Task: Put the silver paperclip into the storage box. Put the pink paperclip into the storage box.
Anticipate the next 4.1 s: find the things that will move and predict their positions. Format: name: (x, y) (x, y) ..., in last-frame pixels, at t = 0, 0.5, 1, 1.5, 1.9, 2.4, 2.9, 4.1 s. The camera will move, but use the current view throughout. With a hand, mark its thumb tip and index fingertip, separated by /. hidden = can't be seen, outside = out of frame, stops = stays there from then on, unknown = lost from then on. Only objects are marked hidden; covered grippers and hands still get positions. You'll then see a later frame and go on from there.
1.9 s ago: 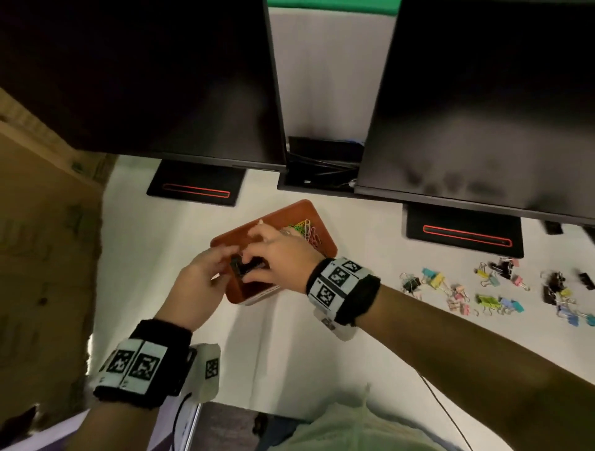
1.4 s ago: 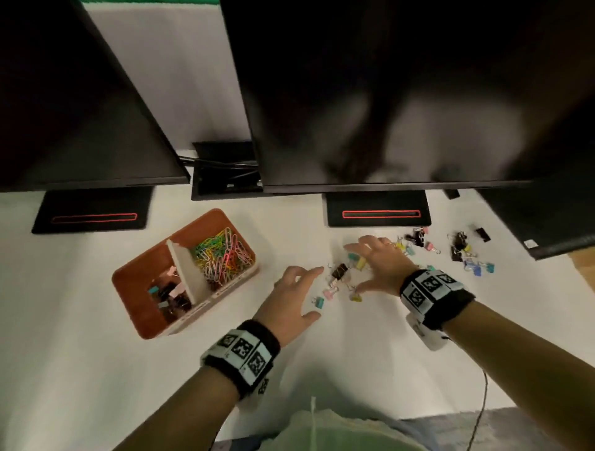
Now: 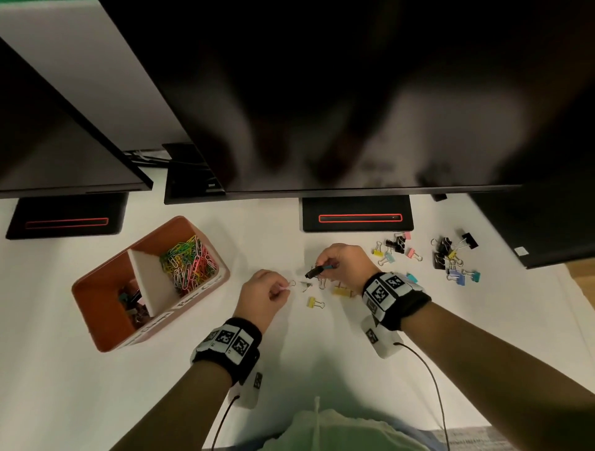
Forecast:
black binder clip: (314, 272) (155, 287) hidden hidden hidden hidden hidden hidden
pink binder clip: (284, 287) (110, 294) hidden hidden hidden hidden hidden hidden
yellow binder clip: (341, 291) (341, 291) (341, 291) (341, 291) (340, 283) (348, 274) (363, 280) (308, 281)
pale pink binder clip: hidden hidden hidden (324, 279) (324, 279) (324, 279) (322, 277) (273, 286)
left hand: (285, 294)/(287, 291) (113, 307)/(104, 307) (196, 297)/(198, 281) (325, 304)/(323, 283) (306, 299)/(310, 296) (305, 301)/(308, 298) (325, 284)/(329, 265) (285, 292)/(277, 283)
right hand: (321, 275)/(317, 268) (166, 291)/(162, 281) (245, 292)/(243, 264) (343, 304)/(336, 272) (342, 289)/(331, 279) (347, 278)/(337, 274) (356, 289)/(352, 278) (312, 287)/(308, 276)

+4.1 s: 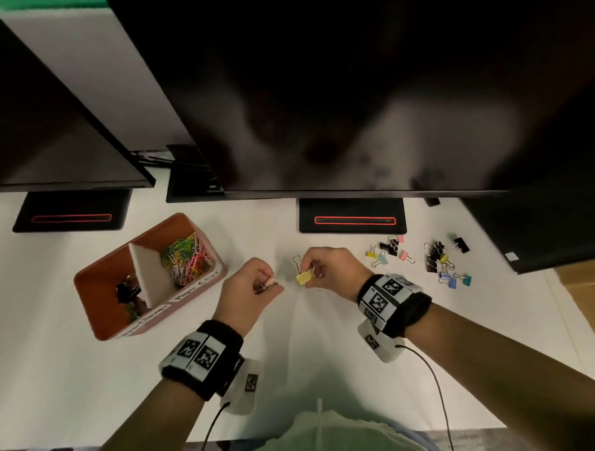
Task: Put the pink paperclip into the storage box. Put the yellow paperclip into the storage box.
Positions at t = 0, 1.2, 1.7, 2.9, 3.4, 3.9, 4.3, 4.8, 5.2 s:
green binder clip: (377, 290) (377, 290) (392, 287) (389, 282) (218, 280) (169, 286) (128, 290) stops
light blue binder clip: hidden hidden hidden (343, 266) (161, 282) hidden hidden hidden hidden
black binder clip: (389, 246) (389, 246) (389, 246) (389, 246) (389, 246) (389, 246) (389, 246) (384, 255) (380, 261)
left hand: (281, 288)/(273, 279) (334, 290)/(341, 270) (364, 294)/(364, 291) (342, 269)/(341, 266) (172, 286)/(163, 287) (108, 277)/(116, 265) (311, 266)/(318, 247) (403, 269)/(416, 241) (397, 264)/(407, 245)
right hand: (307, 285)/(304, 274) (385, 294)/(393, 264) (386, 298)/(384, 280) (393, 285)/(389, 283) (224, 287)/(225, 284) (150, 305)/(142, 283) (381, 326)/(373, 297) (422, 330)/(420, 329) (440, 289)/(428, 273)

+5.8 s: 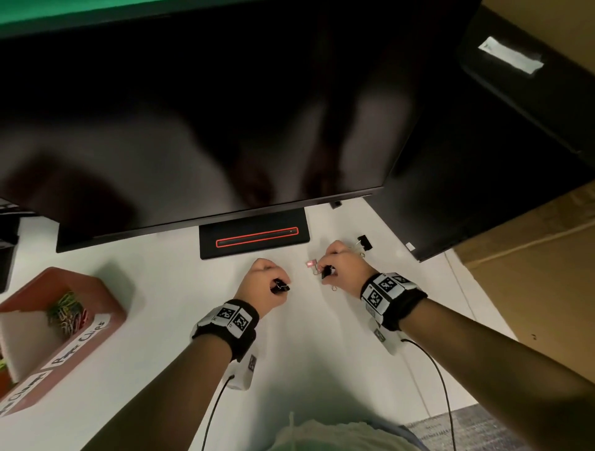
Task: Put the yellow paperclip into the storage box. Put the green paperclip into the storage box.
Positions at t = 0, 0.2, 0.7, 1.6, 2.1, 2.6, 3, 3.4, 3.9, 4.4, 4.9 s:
black binder clip: (280, 286) (271, 291) (67, 343) hidden hidden hidden hidden hidden hidden hidden hidden
black binder clip: (327, 272) (318, 279) (160, 330) hidden hidden hidden hidden hidden hidden hidden hidden
small black binder clip: hidden hidden (267, 289) (291, 282) (302, 280) (305, 276) (299, 278) hidden hidden hidden hidden
yellow binder clip: (353, 260) (353, 260) (353, 260) (353, 260) (353, 260) (355, 260) (364, 266) (364, 268) hidden hidden hidden
lavender binder clip: hidden hidden (325, 296) (325, 296) (325, 296) (325, 296) (325, 296) (325, 296) (322, 289) (317, 286) hidden
large black binder clip: (364, 242) (364, 242) (364, 242) (364, 242) (364, 242) (364, 242) (364, 242) (364, 242) (364, 242) (366, 243) (379, 259)
left hand: (283, 294)/(290, 284) (278, 297)/(282, 289) (87, 343)/(72, 338) (129, 316)/(127, 290) (302, 286)/(315, 254) (308, 277)/(307, 272) (309, 276)/(305, 274) (297, 259)/(300, 265) (340, 296)/(324, 284) (321, 285)/(321, 280) (361, 289)/(362, 277)
right hand: (327, 279)/(321, 272) (318, 287)/(312, 282) (161, 342)/(152, 334) (204, 299)/(212, 270) (369, 293)/(368, 272) (368, 273)/(352, 256) (362, 271)/(356, 261) (366, 270)/(363, 266) (366, 274)/(364, 270) (363, 255)/(358, 236) (372, 270)/(373, 255)

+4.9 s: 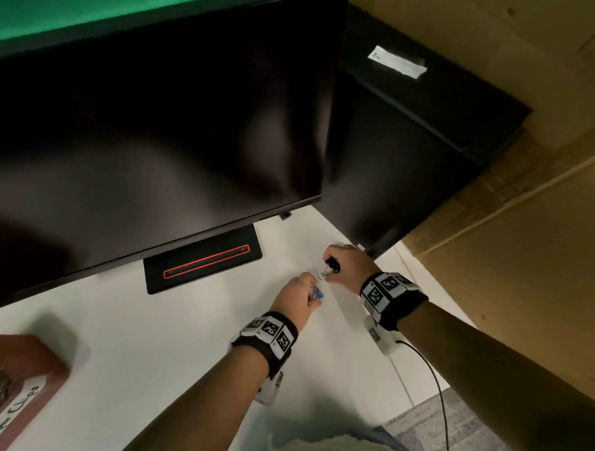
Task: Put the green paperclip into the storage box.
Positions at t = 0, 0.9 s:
blue binder clip: (317, 293) (168, 329)
large black binder clip: (332, 264) (232, 297)
left hand: (318, 298)/(318, 285) (171, 335)/(169, 331)
right hand: (326, 277)/(326, 261) (227, 315)/(224, 294)

